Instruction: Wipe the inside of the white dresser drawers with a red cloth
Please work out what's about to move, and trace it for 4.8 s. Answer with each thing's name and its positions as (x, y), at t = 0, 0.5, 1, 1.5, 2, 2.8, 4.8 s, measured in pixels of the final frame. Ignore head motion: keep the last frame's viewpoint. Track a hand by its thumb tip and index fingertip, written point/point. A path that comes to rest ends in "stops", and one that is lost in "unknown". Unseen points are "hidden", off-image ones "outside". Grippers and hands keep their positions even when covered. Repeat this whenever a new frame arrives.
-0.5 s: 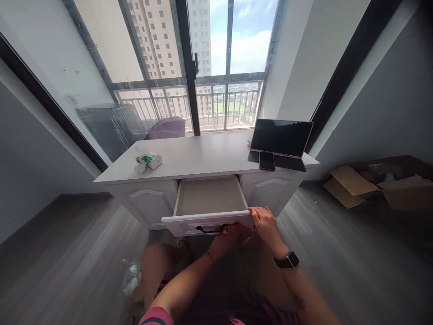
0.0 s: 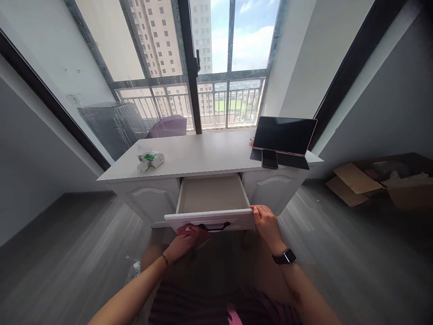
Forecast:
red cloth with white trim: (195, 234) (197, 224) (239, 215) (199, 221) (188, 231) hidden hidden
white drawer with black handle: (212, 221) (212, 219) (212, 222) (212, 219) (212, 221) (213, 219) (211, 184)
left hand: (191, 240)/(199, 235) (193, 232)/(204, 224) (245, 230)/(253, 223) (196, 231)/(206, 225) (190, 239)/(190, 229) unknown
right hand: (255, 208)/(249, 209) (255, 208)/(250, 209) (256, 207)/(249, 209) (255, 207)/(249, 209) (255, 207)/(249, 209) (229, 213)/(226, 207) (219, 217)/(216, 210)

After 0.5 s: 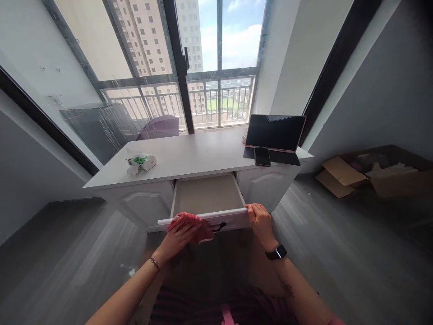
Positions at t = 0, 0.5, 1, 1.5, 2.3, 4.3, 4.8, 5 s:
red cloth with white trim: (192, 227) (235, 214) (195, 224) (184, 235) hidden hidden hidden hidden
white drawer with black handle: (208, 221) (208, 224) (207, 221) (208, 222) (208, 221) (206, 185) stops
white drawer with black handle: hidden hidden hidden hidden hidden (207, 203) (209, 212) (209, 216)
left hand: (188, 235)/(200, 227) (241, 229)/(248, 222) (191, 235)/(202, 227) (186, 242)/(185, 232) unknown
right hand: (250, 207)/(245, 208) (250, 206)/(244, 208) (250, 206)/(244, 208) (250, 206)/(244, 209) (224, 214)/(221, 208) (215, 217)/(211, 211) unknown

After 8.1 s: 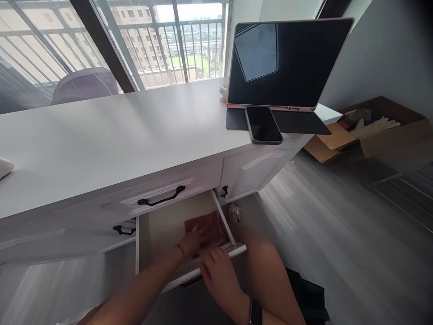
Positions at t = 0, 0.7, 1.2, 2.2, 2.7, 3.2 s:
red cloth with white trim: (205, 231) (197, 235) (191, 238) hidden hidden (153, 275)
white drawer with black handle: (191, 274) (190, 273) (188, 280) (186, 277) (185, 287) (185, 300)
right hand: (203, 262)/(198, 260) (201, 266)/(200, 271) (199, 263)/(201, 269) (199, 261)/(200, 270) (198, 264)/(201, 271) (209, 275)/(208, 265)

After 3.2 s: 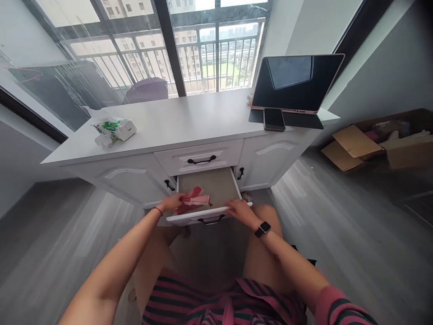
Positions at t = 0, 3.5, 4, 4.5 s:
red cloth with white trim: (193, 200) (217, 194) (180, 200) (173, 220)
white drawer with black handle: (210, 215) (205, 192) (207, 192) (203, 195)
left hand: (183, 204)/(189, 198) (213, 195)/(212, 187) (179, 206)/(173, 195) (165, 228)/(158, 216)
right hand: (225, 210)/(224, 207) (231, 178)/(233, 186) (225, 182)/(225, 186) (209, 200)/(210, 197)

